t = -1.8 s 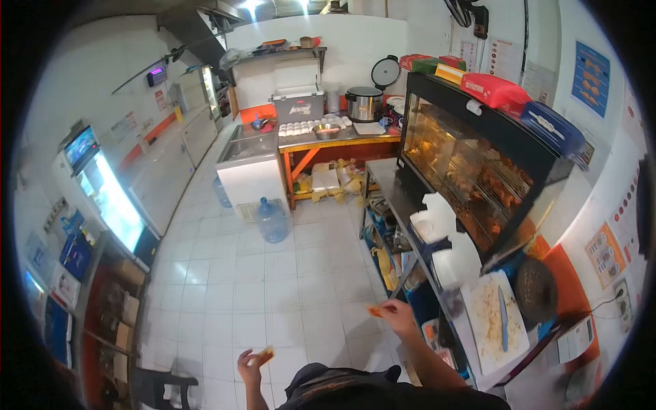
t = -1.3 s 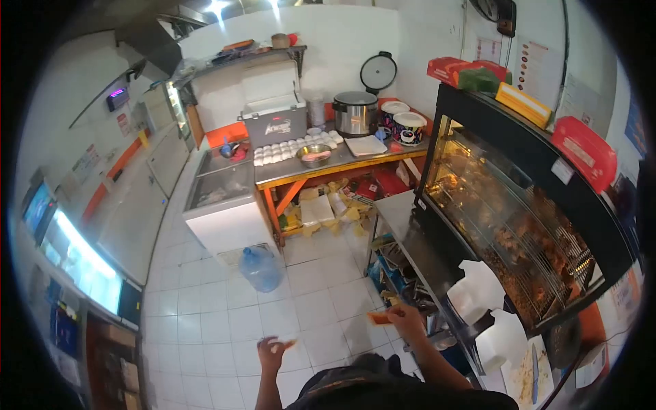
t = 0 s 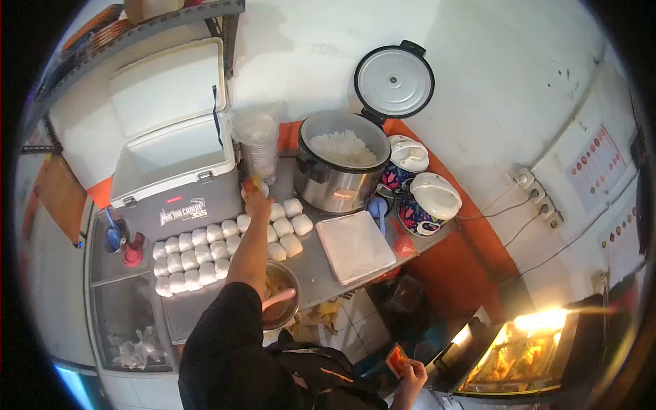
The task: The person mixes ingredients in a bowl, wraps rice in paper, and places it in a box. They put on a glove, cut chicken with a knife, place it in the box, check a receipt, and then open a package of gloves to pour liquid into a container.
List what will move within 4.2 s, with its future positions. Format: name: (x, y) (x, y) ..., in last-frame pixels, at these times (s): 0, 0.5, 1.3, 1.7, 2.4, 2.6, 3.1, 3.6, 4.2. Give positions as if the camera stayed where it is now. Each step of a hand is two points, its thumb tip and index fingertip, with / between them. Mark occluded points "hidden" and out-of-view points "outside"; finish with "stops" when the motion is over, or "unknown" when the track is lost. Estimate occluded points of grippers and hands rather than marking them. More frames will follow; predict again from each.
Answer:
orange sauce packet: (397, 360) (356, 272) (254, 302) (212, 302) (248, 312) (259, 308) (261, 309) stops
pink plastic ladle: (271, 300) (271, 300) (261, 303) (256, 304) (307, 264) stops
left hand: (268, 200)/(256, 189) (245, 364)/(239, 360) (248, 297)/(246, 294) (205, 298)/(203, 295) (240, 302)/(241, 301) (250, 300)/(253, 298) (256, 308)/(257, 307) stops
right hand: (407, 363)/(406, 363) (364, 273)/(364, 272) (260, 290)/(261, 285) (270, 305)/(268, 297) (287, 278)/(294, 275) (260, 305)/(261, 303) (261, 311)/(262, 307) (263, 302)/(264, 304) (260, 301)/(263, 305)

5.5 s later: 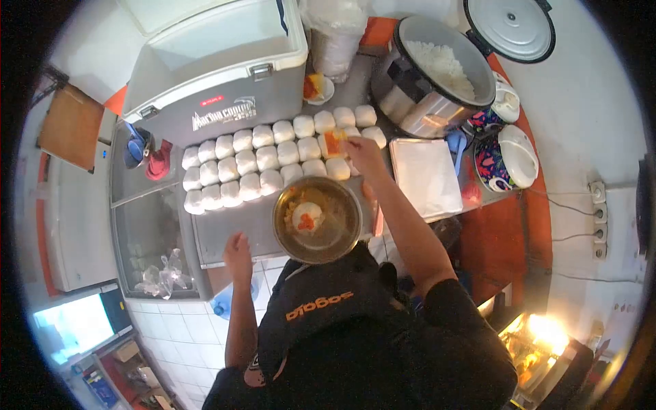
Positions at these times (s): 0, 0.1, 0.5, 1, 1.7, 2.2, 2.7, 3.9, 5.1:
orange sauce packet: (334, 141) (335, 113) (315, 84) stops
translucent rice paddle: (319, 200) (319, 200) (319, 200) (319, 199) (315, 221) (304, 213) (313, 229) (310, 215) (316, 216)
left hand: (243, 236)/(244, 235) (240, 259)/(239, 257) (299, 326)/(305, 330) (254, 248)/(258, 250) (272, 237)/(267, 232) (273, 236)/(270, 234) stops
right hand: (342, 144)/(342, 146) (340, 114)/(342, 114) (327, 87)/(331, 84) (331, 225)/(335, 222) (327, 224)/(330, 224) (318, 215)/(324, 219) (326, 222)/(332, 222) (333, 216)/(335, 221) (323, 220)/(322, 225)

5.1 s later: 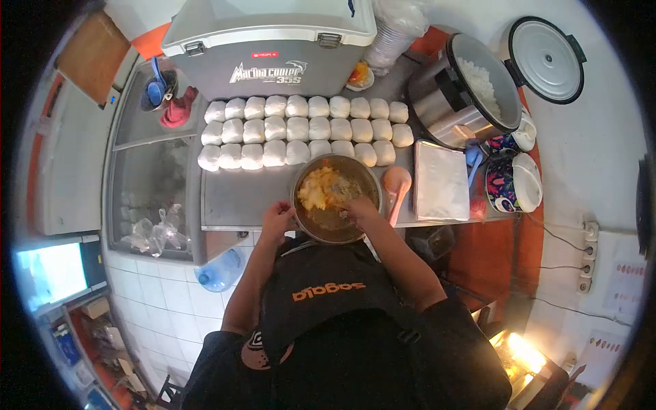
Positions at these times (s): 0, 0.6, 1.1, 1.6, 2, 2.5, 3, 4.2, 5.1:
translucent rice paddle: (333, 197) (323, 202) (332, 212) (348, 202) (326, 194) (346, 191) (319, 191) (328, 205) (326, 201)
right hand: (342, 201)/(341, 206) (336, 199)/(343, 199) (347, 204)/(355, 202) (357, 198)/(365, 198) (340, 211)/(340, 210) (358, 204)/(361, 206) (347, 201)/(354, 202) (341, 208)/(344, 214) (338, 196)/(344, 199)

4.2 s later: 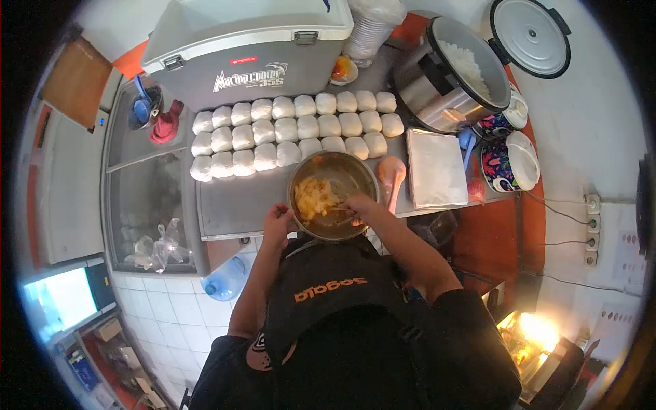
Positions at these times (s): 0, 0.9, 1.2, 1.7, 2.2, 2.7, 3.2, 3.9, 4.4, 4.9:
translucent rice paddle: (324, 203) (321, 199) (352, 176) (346, 163) (343, 210) (344, 178) (330, 180) (320, 189) (335, 196) (327, 208)
right hand: (337, 204)/(341, 210) (333, 193)/(339, 195) (361, 186)/(362, 184) (364, 185)/(358, 180) (359, 208)/(366, 207) (363, 191)/(359, 198) (346, 189)/(348, 190) (341, 193)/(341, 191) (360, 196)/(357, 192) (345, 221)/(348, 221)

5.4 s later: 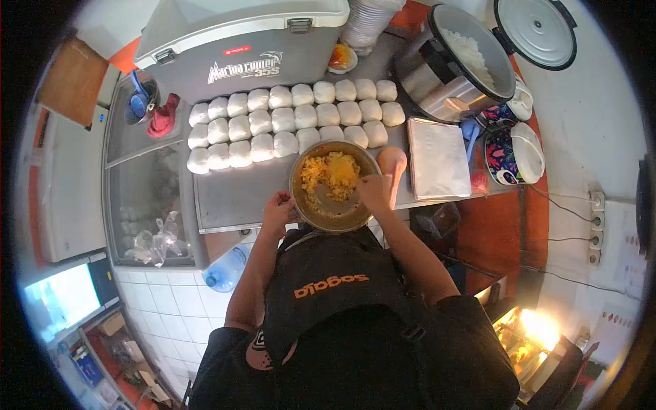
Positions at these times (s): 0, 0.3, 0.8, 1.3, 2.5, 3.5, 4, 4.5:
translucent rice paddle: (344, 171) (332, 177) (366, 175) (348, 173) (341, 170) (341, 163) (447, 182) (456, 183)
left hand: (293, 198)/(291, 197) (296, 199)/(292, 196) (294, 202)/(291, 199) (296, 203)/(294, 202) (298, 203)/(295, 200) (342, 198)/(342, 206) (411, 191)/(409, 177) (404, 184)/(396, 168)
right hand: (356, 190)/(359, 191) (351, 183)/(355, 187) (370, 189)/(377, 187) (366, 187)/(370, 184) (356, 185)/(359, 190) (345, 201)/(343, 195) (441, 219)/(439, 206) (449, 213)/(446, 206)

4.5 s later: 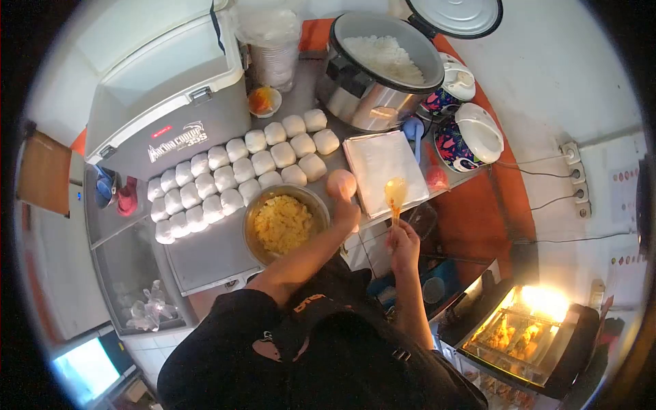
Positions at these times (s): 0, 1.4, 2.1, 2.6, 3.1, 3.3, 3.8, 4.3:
pink plastic ladle: (341, 188) (237, 239) (240, 229) (258, 226) (239, 224) (240, 224) (238, 226) (261, 226)
translucent rice paddle: (396, 196) (299, 252) (278, 235) (294, 211) (286, 204) (283, 241) (267, 241) (277, 216)
left hand: (354, 206)/(344, 193) (241, 253)/(239, 243) (239, 251)/(236, 243) (252, 246)/(254, 242) (239, 243)/(239, 235) (239, 244)/(240, 236) (237, 244)/(239, 237) (255, 245)/(254, 239)
right hand: (395, 227)/(392, 221) (310, 253)/(316, 252) (300, 239)/(302, 237) (310, 225)/(308, 221) (305, 217)/(301, 209) (305, 239)/(302, 236) (281, 248)/(282, 248) (300, 240)/(297, 230)

